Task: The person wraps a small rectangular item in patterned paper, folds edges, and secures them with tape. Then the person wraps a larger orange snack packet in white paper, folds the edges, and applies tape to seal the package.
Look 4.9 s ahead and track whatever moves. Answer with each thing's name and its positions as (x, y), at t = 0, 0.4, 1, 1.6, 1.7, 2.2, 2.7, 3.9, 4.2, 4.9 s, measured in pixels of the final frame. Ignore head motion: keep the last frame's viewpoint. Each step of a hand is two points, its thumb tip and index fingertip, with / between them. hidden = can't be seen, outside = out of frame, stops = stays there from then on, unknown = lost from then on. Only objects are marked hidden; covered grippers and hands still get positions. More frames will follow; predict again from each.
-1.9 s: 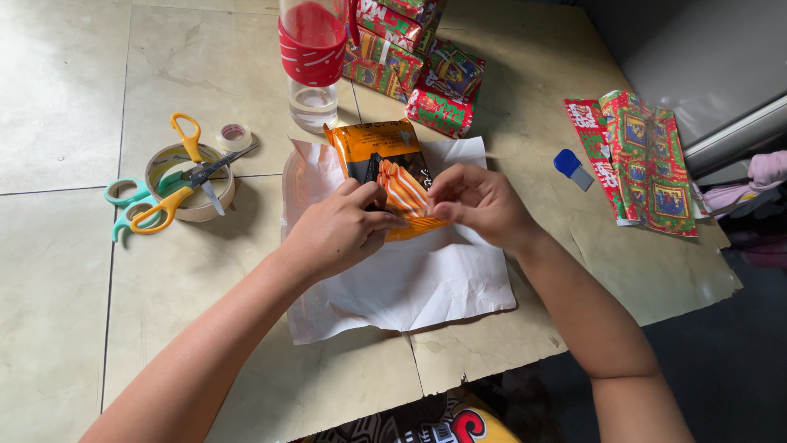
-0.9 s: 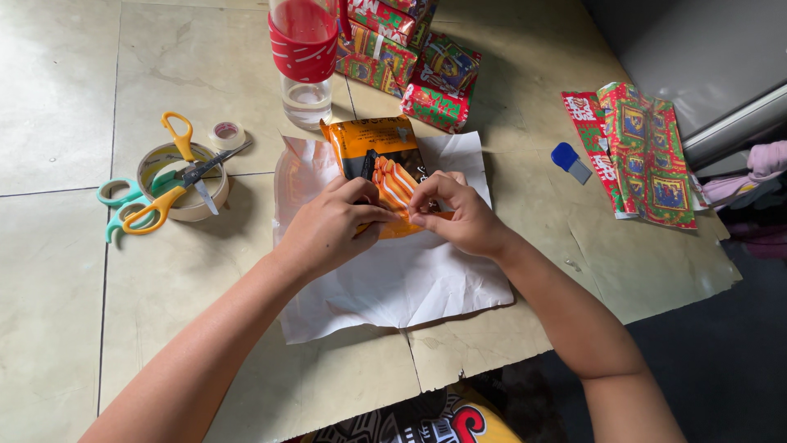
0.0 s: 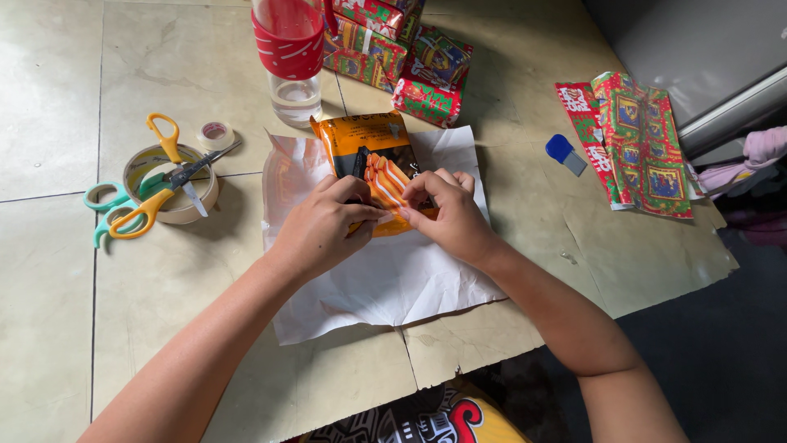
orange and black snack packet: (373, 174) (373, 173) (373, 174) (375, 172) (374, 173) (373, 172) (372, 172) (403, 178) (408, 170) (409, 183)
left hand: (370, 230)/(385, 217) (369, 230)/(385, 218) (369, 231)/(388, 212) (367, 232)/(386, 221) (367, 233)/(387, 221) (368, 232)/(385, 220) (370, 231)/(395, 212) (359, 203)/(360, 145) (333, 165)/(314, 118) (342, 219)/(359, 154)
right hand: (404, 213)/(408, 200) (402, 211)/(406, 199) (400, 214)/(400, 199) (400, 214)/(400, 197) (401, 212)/(401, 197) (401, 209)/(405, 192) (418, 203)/(407, 195) (451, 156)/(435, 143) (465, 150)/(443, 137) (458, 194)/(508, 167)

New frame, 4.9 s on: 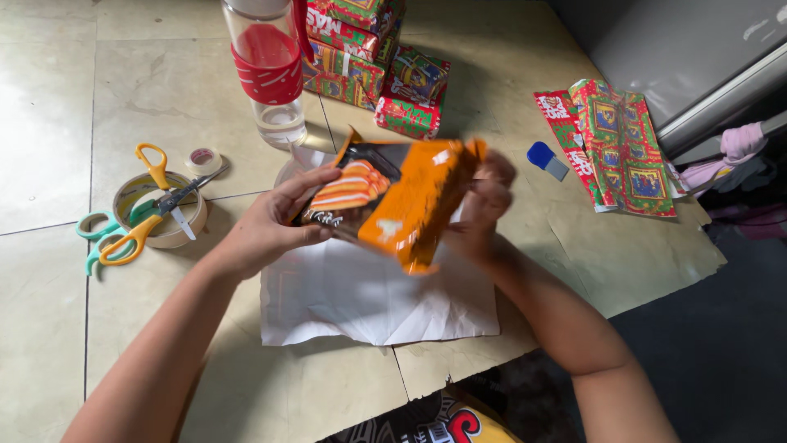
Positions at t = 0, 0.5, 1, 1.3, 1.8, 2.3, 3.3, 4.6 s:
orange and black snack packet: (387, 198) (394, 192) (389, 210) (388, 208) (397, 224) (400, 229) (367, 212) (364, 192)
left hand: (326, 237)/(340, 174) (346, 240)/(338, 167) (361, 236)/(351, 188) (355, 236)/(348, 195) (377, 259)/(377, 201) (367, 238)/(369, 223) (358, 231)/(331, 197) (357, 243)/(347, 234)
right hand: (436, 206)/(479, 177) (408, 227)/(447, 199) (434, 220)/(431, 188) (436, 205)/(445, 202) (456, 208)/(462, 209) (420, 256)/(434, 211) (410, 233)/(422, 224) (403, 238)/(407, 230)

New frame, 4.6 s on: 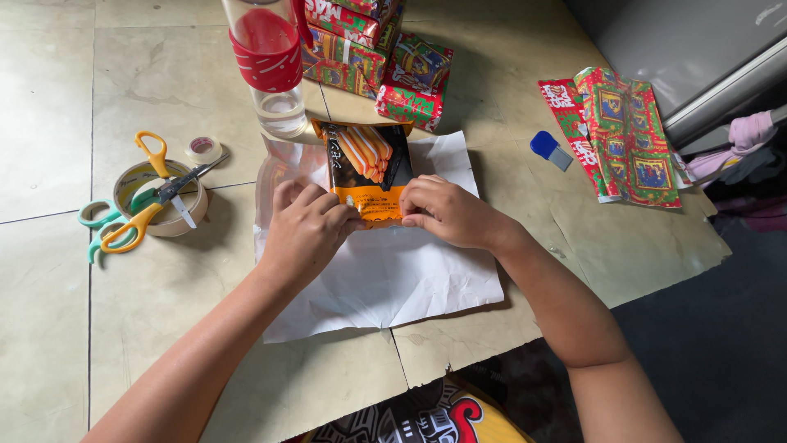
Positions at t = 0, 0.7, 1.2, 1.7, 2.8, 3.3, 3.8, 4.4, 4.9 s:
orange and black snack packet: (366, 176) (372, 180) (362, 168) (368, 166) (380, 196) (382, 194) (382, 194) (389, 187) (384, 186)
left hand: (359, 228)/(349, 219) (359, 229)/(337, 179) (329, 194)/(290, 160) (324, 201)/(321, 192) (353, 253)/(340, 230) (346, 255)/(346, 254) (357, 258)/(379, 232) (352, 248)/(359, 232) (348, 251)/(356, 243)
right hand: (405, 224)/(410, 216) (404, 219)/(421, 167) (394, 224)/(385, 184) (377, 259)/(356, 240) (403, 235)/(404, 230) (405, 251)/(398, 239) (412, 245)/(405, 238) (409, 244)/(407, 237) (410, 240)/(412, 234)

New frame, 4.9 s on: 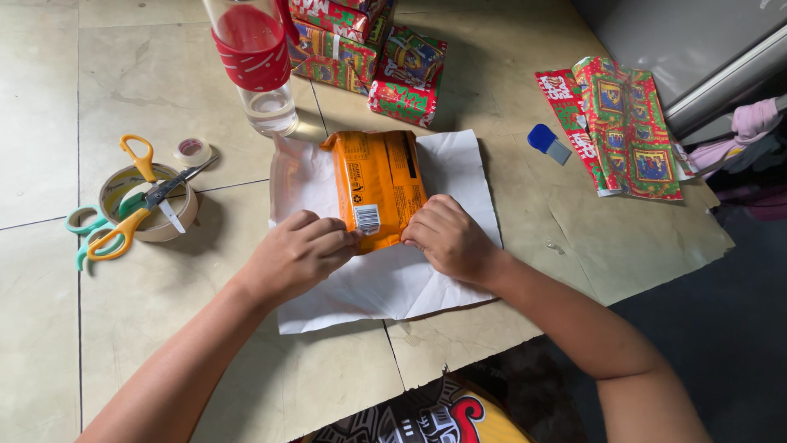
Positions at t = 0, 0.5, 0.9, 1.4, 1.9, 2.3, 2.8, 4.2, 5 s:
orange and black snack packet: (379, 190) (364, 181) (363, 181) (368, 180) stops
left hand: (345, 256)/(353, 247) (335, 240)/(344, 230) (337, 237)/(353, 220) (357, 246)/(350, 233) (356, 233)/(356, 222) (362, 240)/(382, 233) stops
right hand: (406, 243)/(409, 237) (423, 230)/(424, 222) (423, 229)/(422, 222) (420, 227)/(425, 223) (415, 225)/(428, 225) (416, 223)/(426, 221) (415, 224)/(412, 215) outside outside

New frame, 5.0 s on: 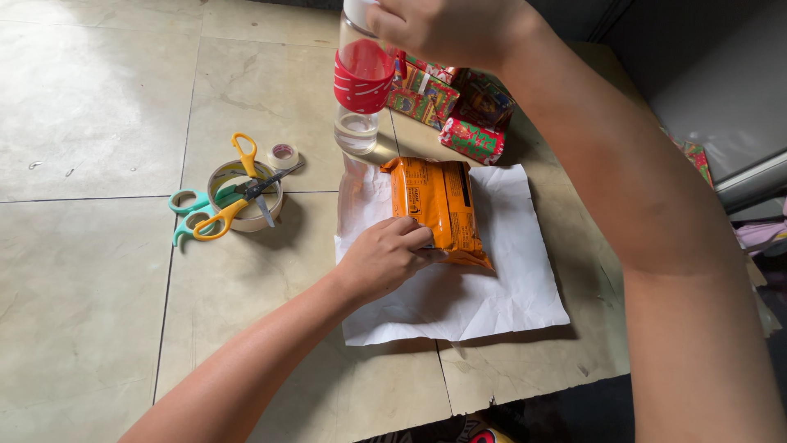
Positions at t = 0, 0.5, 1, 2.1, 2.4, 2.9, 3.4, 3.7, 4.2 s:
left hand: (422, 262)/(439, 256) (423, 263)/(437, 258) (421, 260)/(429, 257) (425, 262)/(432, 258) (424, 264)/(435, 258) (423, 262)/(435, 256) (421, 254)/(427, 240) (422, 254)/(425, 241) (416, 258)/(429, 249)
right hand: (392, 28)/(391, 17) (395, 13)/(405, 16) (444, 17)/(441, 28) (477, 251)/(464, 240) (473, 250)/(466, 247) (483, 250)/(470, 249) (448, 266)/(452, 254) (448, 262)/(455, 254) (448, 257)/(457, 253)

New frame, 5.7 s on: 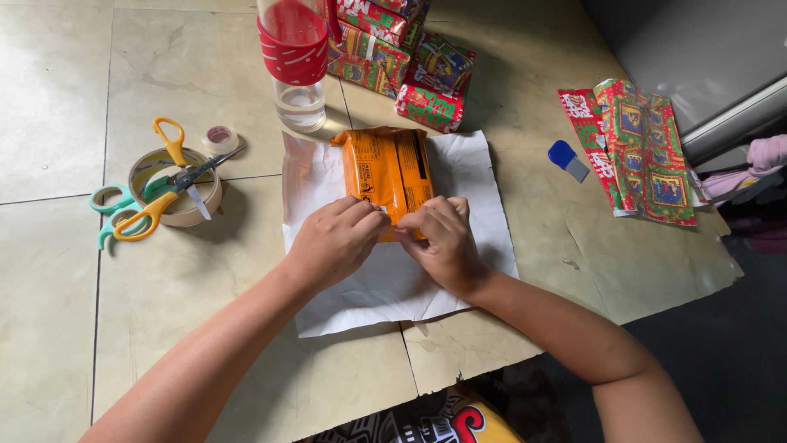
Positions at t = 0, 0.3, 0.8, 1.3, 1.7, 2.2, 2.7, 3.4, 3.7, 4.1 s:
orange and black snack packet: (389, 183) (389, 181) (391, 181) (390, 179) (389, 179) (387, 178) (388, 180) (414, 196) (394, 205) (388, 212)
left hand: (377, 235)/(380, 224) (379, 234)/(382, 224) (378, 236)/(386, 224) (379, 236)/(387, 223) (376, 240)/(390, 229) (373, 240)/(380, 231) (365, 199)/(345, 155) (370, 222)/(343, 163) (346, 233)/(372, 213) (362, 286)/(370, 248)
right hand: (396, 232)/(403, 227) (395, 229)/(399, 223) (395, 228)/(399, 219) (396, 228)/(405, 212) (402, 228)/(421, 196) (416, 222)/(424, 193) (424, 202)/(429, 168) (449, 219)/(475, 193) (432, 220)/(427, 205) (437, 269)/(431, 243)

